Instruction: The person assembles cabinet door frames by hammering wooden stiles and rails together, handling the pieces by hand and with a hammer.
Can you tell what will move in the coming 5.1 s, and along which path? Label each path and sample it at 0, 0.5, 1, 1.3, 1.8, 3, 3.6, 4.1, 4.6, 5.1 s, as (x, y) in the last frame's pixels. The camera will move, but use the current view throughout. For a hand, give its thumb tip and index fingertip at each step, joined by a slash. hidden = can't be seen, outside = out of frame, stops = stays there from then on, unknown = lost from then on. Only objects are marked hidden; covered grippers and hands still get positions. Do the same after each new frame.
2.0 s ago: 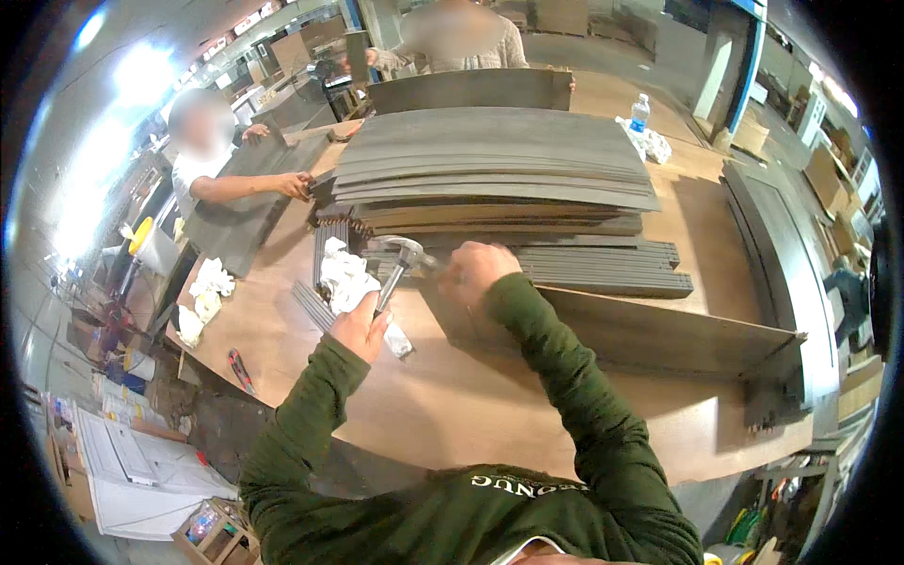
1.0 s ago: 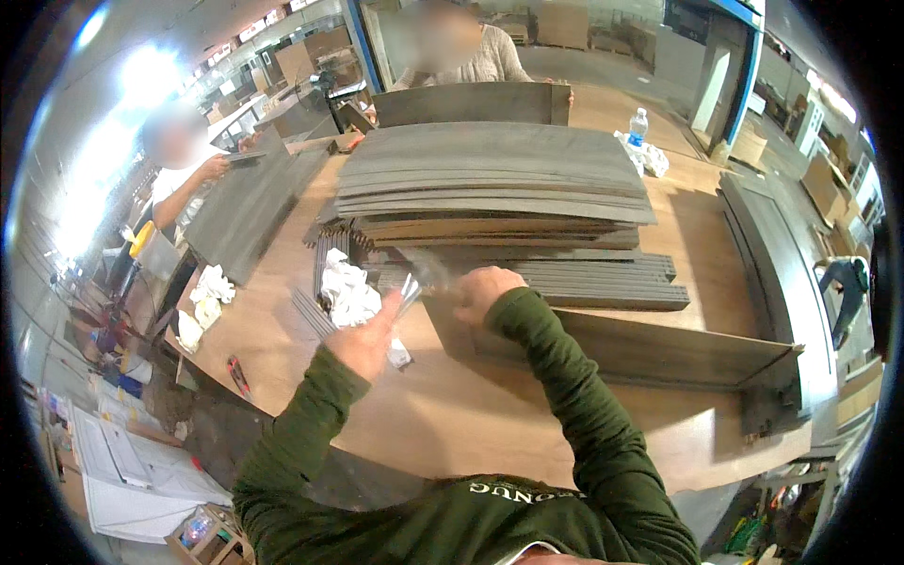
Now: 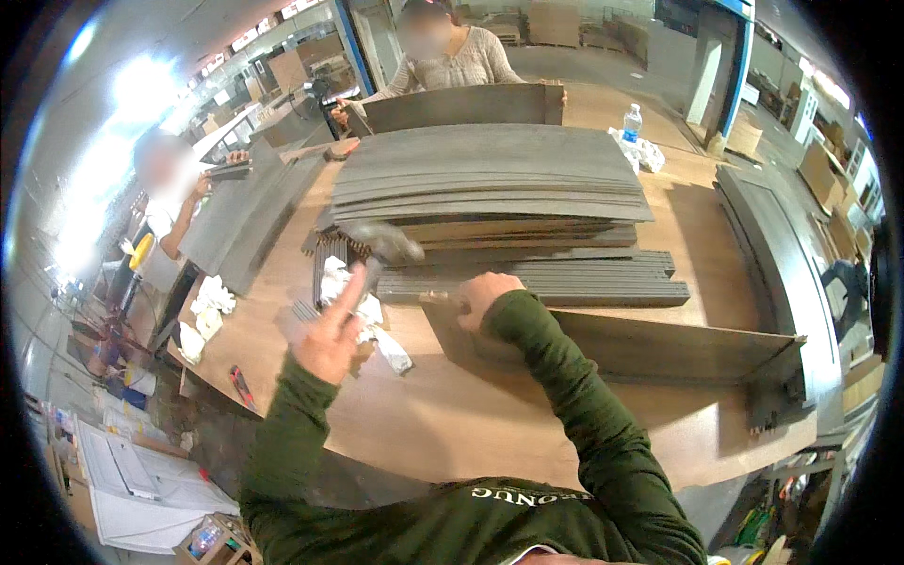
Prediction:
claw hammer with black grip: (367, 275) (368, 264) (394, 353) (426, 363) stops
gray cabinet door panel: (629, 349) (622, 348) (658, 344) (608, 375) (615, 399) (643, 356) (640, 358) (647, 350) (653, 359) (643, 362)
long gray wooden stile: (544, 292) (544, 292) (544, 292) (544, 292) (550, 313) (643, 254) (640, 264) (642, 275) (633, 289) (630, 286)
left hand: (360, 318)/(354, 269) (365, 323)/(357, 277) (361, 337)/(359, 318) (358, 327)/(356, 310) (471, 314)/(460, 305) (485, 254)/(503, 205) (514, 258)/(529, 215) (519, 271)/(532, 227) (513, 289)/(515, 237) (515, 264)/(529, 242)
right hand: (471, 318)/(476, 308) (468, 319)/(472, 308) (463, 316)/(468, 300) (603, 359)/(634, 356) (629, 401)/(661, 408) (652, 325)/(674, 325) (645, 326)/(667, 317) (724, 360)/(749, 362) (804, 325)/(791, 318) (798, 326)/(791, 324)

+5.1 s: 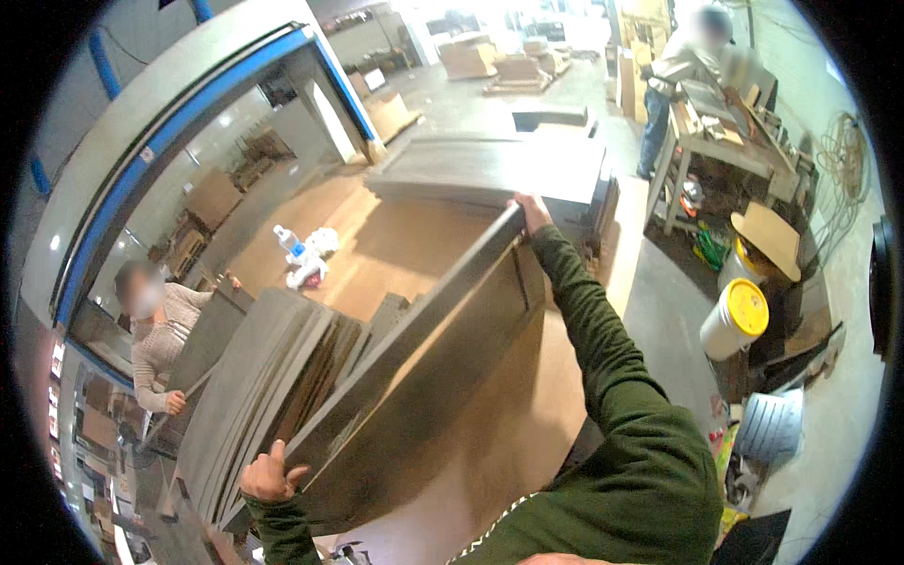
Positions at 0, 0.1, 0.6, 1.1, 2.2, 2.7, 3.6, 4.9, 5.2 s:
gray cabinet door panel: (441, 393) (442, 379) (419, 403) (395, 422) (406, 441) (395, 451) (399, 453) (406, 446) (404, 440)
long gray wooden stile: (398, 346) (400, 345) (382, 382) (359, 412) (336, 455) (325, 463) (326, 462) (340, 470) (335, 471)
left hand: (294, 463)/(282, 445) (312, 456)/(283, 433) (308, 459)/(293, 443) (321, 470)/(292, 454) (318, 504)/(287, 502) (320, 497)/(290, 501) (323, 498)/(291, 500) (331, 512)/(303, 520) (333, 519)/(305, 524)
right hand: (517, 190)/(514, 195) (526, 171)/(528, 171) (483, 204)/(491, 200) (457, 226)/(472, 225) (363, 466)/(346, 430) (336, 480)/(314, 460) (338, 477)/(312, 458) (350, 493)/(323, 478) (341, 496)/(318, 484)

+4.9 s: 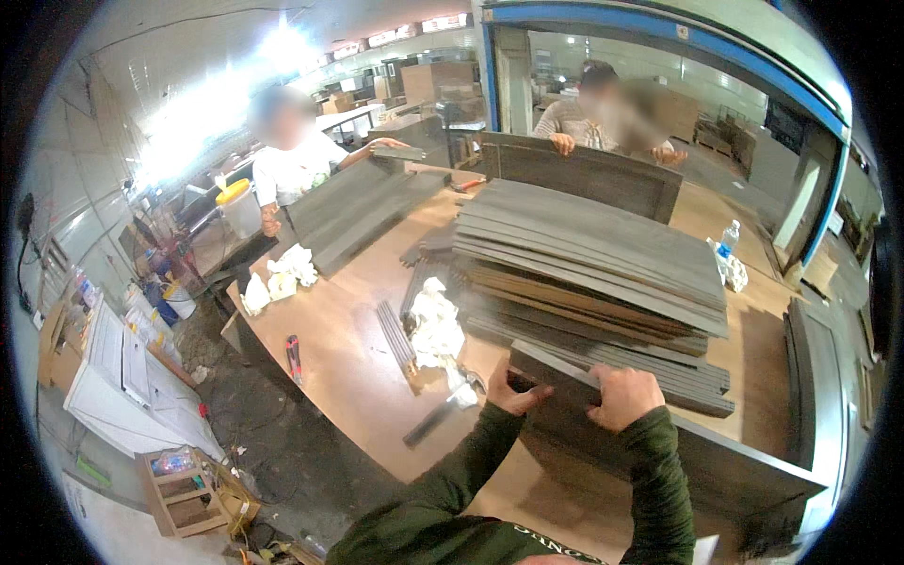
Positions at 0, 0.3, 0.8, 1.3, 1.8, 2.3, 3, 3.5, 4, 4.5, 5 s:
gray cabinet door panel: (643, 449) (648, 447) (635, 426) (645, 447) (657, 450) (656, 449) (666, 441) (572, 418) (699, 440) (793, 488) (743, 491)
long gray wooden stile: (661, 420) (664, 416) (659, 396) (661, 408) (666, 416) (664, 415) (672, 424) (606, 334) (840, 344) hidden hidden
left hand: (552, 384)/(527, 350) (542, 386)/(519, 351) (548, 384)/(521, 361) (548, 381)/(527, 354) (541, 381)/(519, 361) (542, 385)/(518, 364) (548, 414)/(522, 389) (487, 441)/(473, 420) (563, 446)/(575, 423) (575, 495)/(594, 470) (568, 491)/(583, 469)
right hand: (593, 408)/(600, 376) (587, 400)/(590, 371) (595, 296)/(617, 239) (528, 370)/(549, 303) (531, 382)/(543, 341) (533, 388)/(544, 349) (528, 404)/(532, 369) (587, 376)/(587, 330) unknown

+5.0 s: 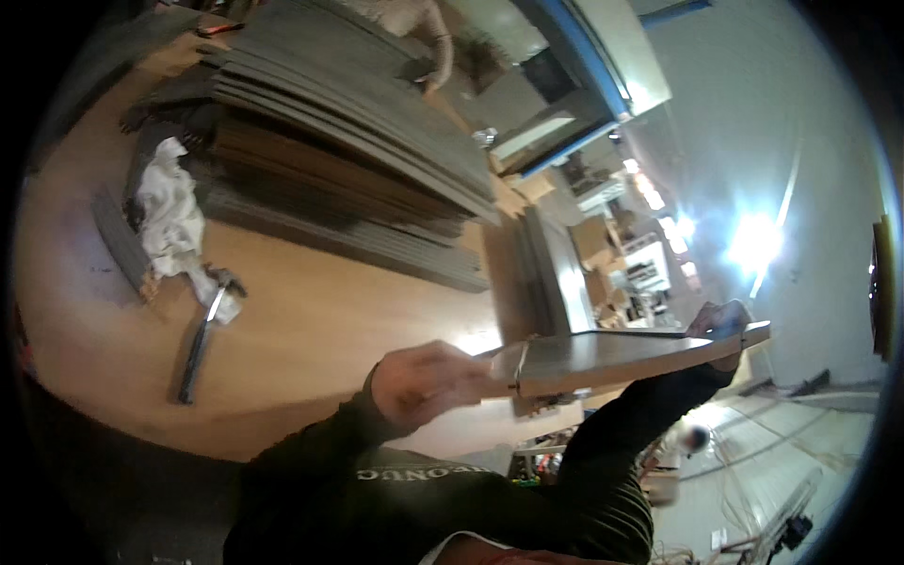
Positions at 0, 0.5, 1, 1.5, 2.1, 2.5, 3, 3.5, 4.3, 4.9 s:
claw hammer with black grip: (202, 333) (214, 320) (276, 176) (317, 132) (289, 136) (172, 279) (190, 333) stops
gray cabinet door panel: (614, 356) (467, 291) (470, 293) (470, 295) (467, 295) (446, 286) (517, 221) (654, 282) (517, 385) (520, 382)
long gray wooden stile: (737, 336) (495, 268) (479, 264) (481, 263) (478, 264) (462, 256) (556, 198) (632, 360) (488, 426) hidden
left hand: (458, 393)/(478, 368) (215, 341)/(199, 322) (250, 243)/(257, 181) (287, 206)/(338, 135) (266, 220)/(318, 155) (182, 308)/(176, 275) (374, 334)/(350, 285) (556, 239)/(575, 173) (492, 363)/(503, 331) (506, 378)/(507, 350)
right hand: (697, 322)/(708, 309) (386, 253)/(387, 208) (349, 243)/(363, 223) (351, 243)/(360, 222) (352, 241)/(362, 227) (413, 269)/(421, 233) (582, 282)/(607, 255) (648, 350)/(647, 336) (558, 406)/(567, 408) (566, 398)/(576, 394)

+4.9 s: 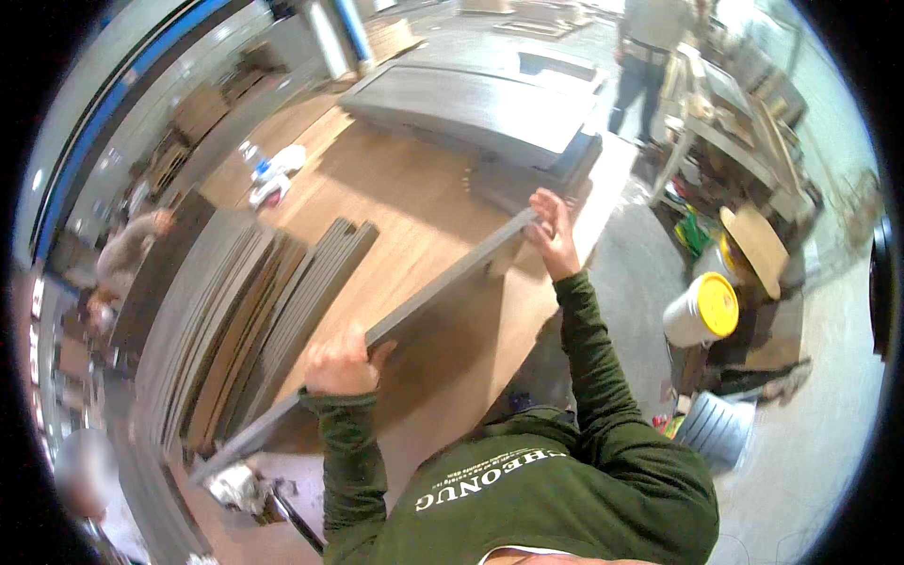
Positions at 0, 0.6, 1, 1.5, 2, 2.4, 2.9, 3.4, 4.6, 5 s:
gray cabinet door panel: (417, 322) (441, 312) (424, 310) (276, 416) (248, 471) (257, 457) (387, 333) (447, 326) (447, 365) (405, 310)
long gray wooden stile: hidden hidden (452, 337) (398, 358) (381, 392) (384, 384) (405, 346) hidden hidden hidden
left hand: (394, 346)/(353, 337) (407, 325)/(370, 302) (359, 351)/(327, 327) (144, 468)/(118, 458) (147, 499)/(126, 489) (141, 496)/(121, 479) (361, 348)/(319, 348) (402, 364)/(386, 360) (397, 443)/(378, 384) (286, 408)/(245, 387)
right hand: (520, 229)/(537, 195) (516, 268)/(530, 231) (506, 313)/(512, 278) (417, 368)/(395, 348) (406, 397)/(374, 374) (403, 394)/(374, 366) (512, 392)/(498, 377) (534, 274)/(564, 193) (525, 324)/(507, 311) (521, 227)/(503, 190)

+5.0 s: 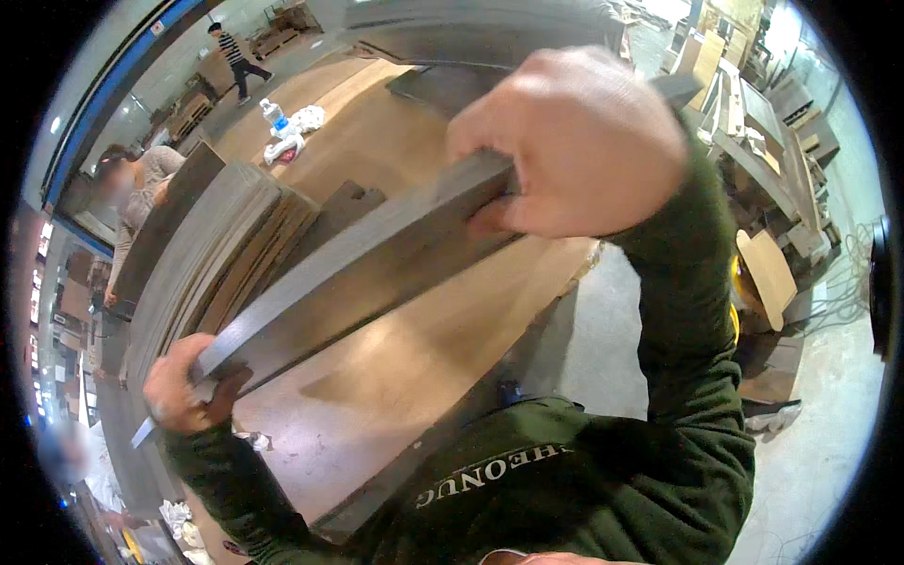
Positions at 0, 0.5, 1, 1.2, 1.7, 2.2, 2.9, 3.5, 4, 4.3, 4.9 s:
gray cabinet door panel: (374, 282) (401, 305) (345, 323) (337, 319) (363, 297) (461, 333) (527, 272) (546, 212) (529, 110) (516, 107) (516, 107)
long gray wooden stile: hidden hidden (356, 374) (352, 369) (380, 342) (458, 374) (524, 308) (537, 261) (504, 144) (491, 124) (491, 124)
left hand: (253, 368)/(216, 344) (323, 341)/(297, 314) (447, 413)/(421, 396) (438, 396)/(417, 382) (410, 390)/(396, 380) (395, 392)/(400, 386) (456, 317)/(458, 306) (450, 245)/(450, 235) (473, 104)/(477, 109) (464, 144)/(449, 133) (486, 281)/(470, 265)
right hand: (507, 209)/(492, 167) (485, 253)/(487, 226) (480, 231)/(473, 192) (486, 235)/(475, 193) (550, 220)/(558, 196) (695, 318)/(723, 299) (712, 296)/(724, 299) (689, 273)/(700, 265) (652, 176)/(657, 176) (625, 171)/(644, 169) (551, 218)/(559, 203)

